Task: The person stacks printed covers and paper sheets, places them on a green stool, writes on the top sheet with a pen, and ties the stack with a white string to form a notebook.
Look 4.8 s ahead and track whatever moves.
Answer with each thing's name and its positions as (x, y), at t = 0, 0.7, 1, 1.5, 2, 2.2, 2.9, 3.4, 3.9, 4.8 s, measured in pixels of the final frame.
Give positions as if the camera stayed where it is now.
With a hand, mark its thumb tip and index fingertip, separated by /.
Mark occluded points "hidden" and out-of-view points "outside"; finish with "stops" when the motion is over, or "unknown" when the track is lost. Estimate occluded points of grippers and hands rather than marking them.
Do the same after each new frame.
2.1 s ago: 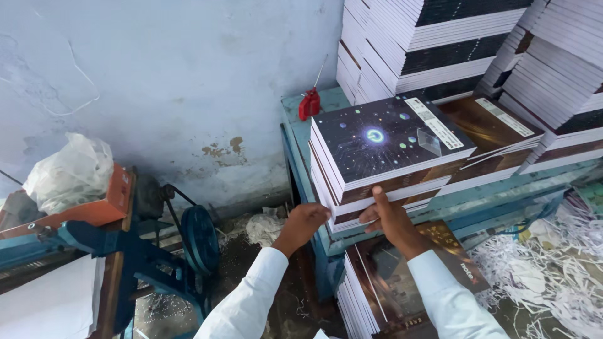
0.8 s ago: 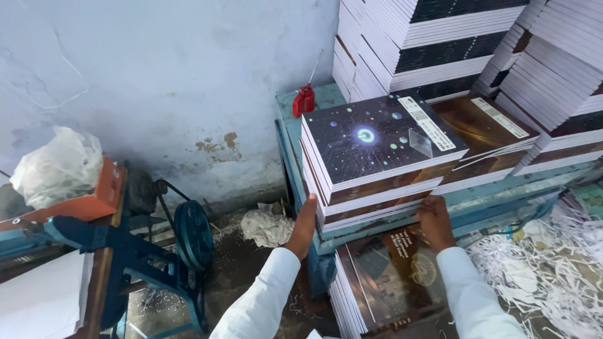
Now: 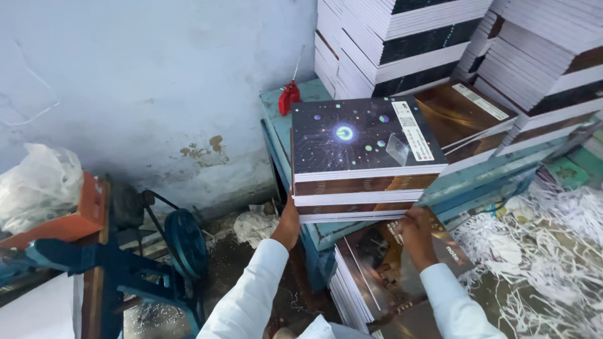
stack of notebooks with dark space-pattern cover: (363, 153) (361, 163) (363, 162) (366, 173) (377, 172) (378, 170) (385, 177) (368, 176) (383, 178) (376, 173)
left hand: (292, 192)/(303, 186) (287, 194)/(300, 194) (288, 194)/(301, 192) (281, 180)/(295, 178) (289, 142)/(323, 158) (289, 142)/(319, 150) (296, 146)/(332, 164) (281, 153)/(316, 158) (292, 152)/(328, 160) (298, 153)/(319, 153)
right hand: (403, 220)/(405, 215) (414, 212)/(403, 214) (404, 210)/(390, 213) (432, 193)/(419, 190) (470, 140)/(422, 166) (479, 139)/(420, 168) (496, 154)/(440, 181) (426, 222)/(458, 154) (471, 159)/(432, 159) (432, 212)/(470, 147)

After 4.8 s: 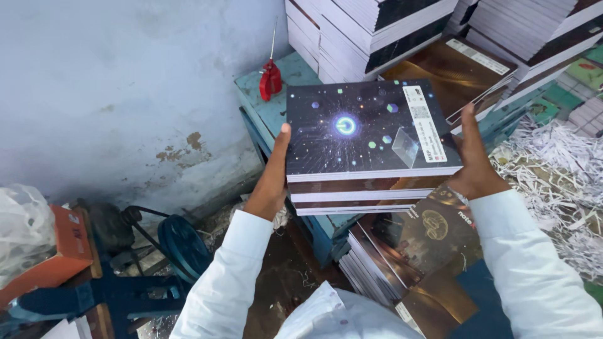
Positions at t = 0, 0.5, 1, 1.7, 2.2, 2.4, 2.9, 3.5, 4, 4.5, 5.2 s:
stack of notebooks with dark space-pattern cover: (367, 144) (362, 140) (352, 140) (348, 136) (353, 130) (351, 130) (356, 138) (352, 143) (357, 152) (360, 160) (336, 165)
left hand: (283, 130)/(305, 127) (266, 142)/(287, 131) (259, 130)/(289, 126) (256, 123)/(288, 115) (276, 155)/(286, 154) (279, 167)/(289, 175) (281, 152)/(299, 154) (293, 186)/(291, 168) (296, 176)/(298, 169) (286, 174)/(292, 168) (278, 212)/(278, 197)
right hand: (426, 180)/(463, 108) (460, 123)/(412, 127) (446, 119)/(399, 126) (437, 109)/(396, 112) (409, 149)/(404, 146) (401, 161)/(394, 161) (402, 171)/(392, 168) (399, 187)/(392, 187) unknown

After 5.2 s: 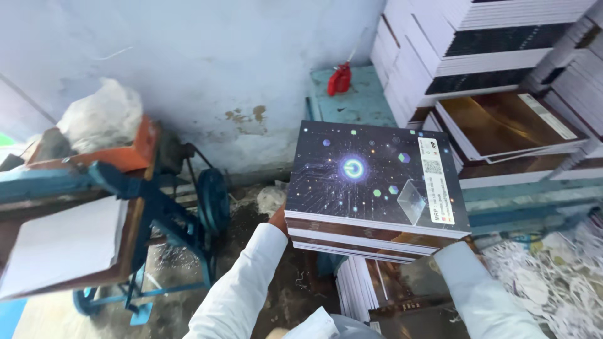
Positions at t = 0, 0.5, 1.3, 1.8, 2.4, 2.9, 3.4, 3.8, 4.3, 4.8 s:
stack of notebooks with dark space-pattern cover: (375, 184) (308, 212) outside outside outside outside outside outside outside outside
left hand: (306, 205)/(310, 193) (233, 242)/(241, 233) outside outside outside outside outside outside outside outside

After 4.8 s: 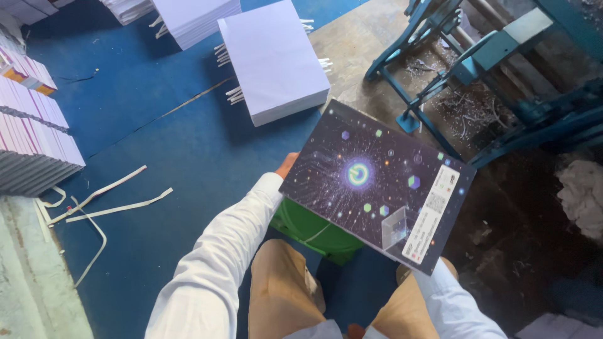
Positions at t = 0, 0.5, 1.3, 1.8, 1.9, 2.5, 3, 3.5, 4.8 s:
stack of notebooks with dark space-pattern cover: (377, 184) (375, 193) (357, 184) (363, 177) (363, 177) (385, 166) (388, 168) (391, 170) (491, 146)
left hand: (311, 155)/(318, 162) (312, 143)/(314, 162) (317, 140)/(307, 141) (257, 113)/(253, 121) (264, 132)/(260, 143) (362, 169)/(343, 174) (359, 174)/(340, 180) (358, 176)/(339, 180) (405, 167)/(389, 123)

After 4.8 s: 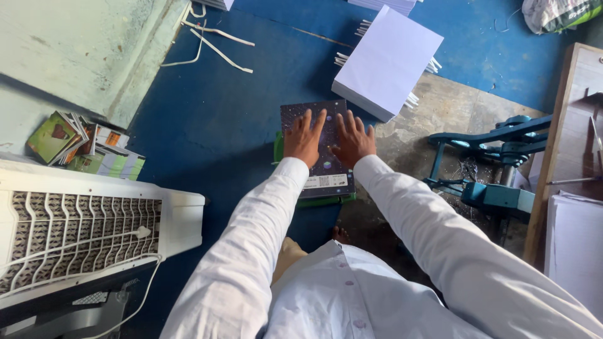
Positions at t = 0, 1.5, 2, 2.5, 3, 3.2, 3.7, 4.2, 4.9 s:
white lined sheet of paper: (578, 254) (578, 254) (595, 261) (593, 261) (560, 215) (506, 180) (393, 142) (328, 146) (323, 153)
left hand: (312, 144)/(324, 109) (434, 171)/(451, 132) (433, 180)/(446, 144) (447, 181)/(454, 152) (451, 163)/(444, 162) (462, 154)/(446, 162) (375, 146)/(372, 146) (307, 152)/(302, 150) (288, 163)/(283, 164)
right hand: (331, 151)/(340, 114) (544, 214)/(586, 214) (550, 234)/(565, 238) (559, 236)/(562, 241) (530, 210)/(532, 215) (488, 196)/(488, 199) (392, 186)/(388, 181) (358, 178)/(360, 172) (354, 174)/(356, 154)

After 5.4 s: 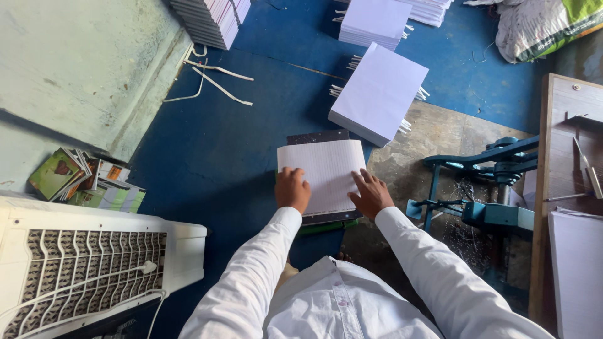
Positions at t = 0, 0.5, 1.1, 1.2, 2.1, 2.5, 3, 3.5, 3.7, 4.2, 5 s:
white lined sheet of paper: (321, 176) (327, 177) (327, 176) (329, 175) (335, 173) (335, 176) (332, 178) (318, 177) stops
pen with blue cap: (568, 197) (568, 197) hidden hidden (596, 193) outside (517, 200) (365, 186) (333, 187) (311, 177) (308, 181)
left hand: (306, 182)/(302, 173) (355, 173)/(355, 165) (384, 174)/(384, 166) (382, 174)/(382, 166) (374, 171)/(372, 164) (358, 175)/(358, 168) (325, 175)/(326, 168) (295, 184)/(305, 180) (297, 192)/(308, 181) (303, 190)/(309, 182) (299, 194)/(311, 179)
right hand: (351, 193)/(355, 170) (415, 183)/(424, 168) (546, 177)/(549, 186) (562, 179)/(572, 188) (575, 187)/(576, 191) outside (505, 187)/(502, 191) (361, 178)/(356, 171) (330, 182)/(328, 175) (311, 175)/(314, 172) (311, 180)/(315, 178)

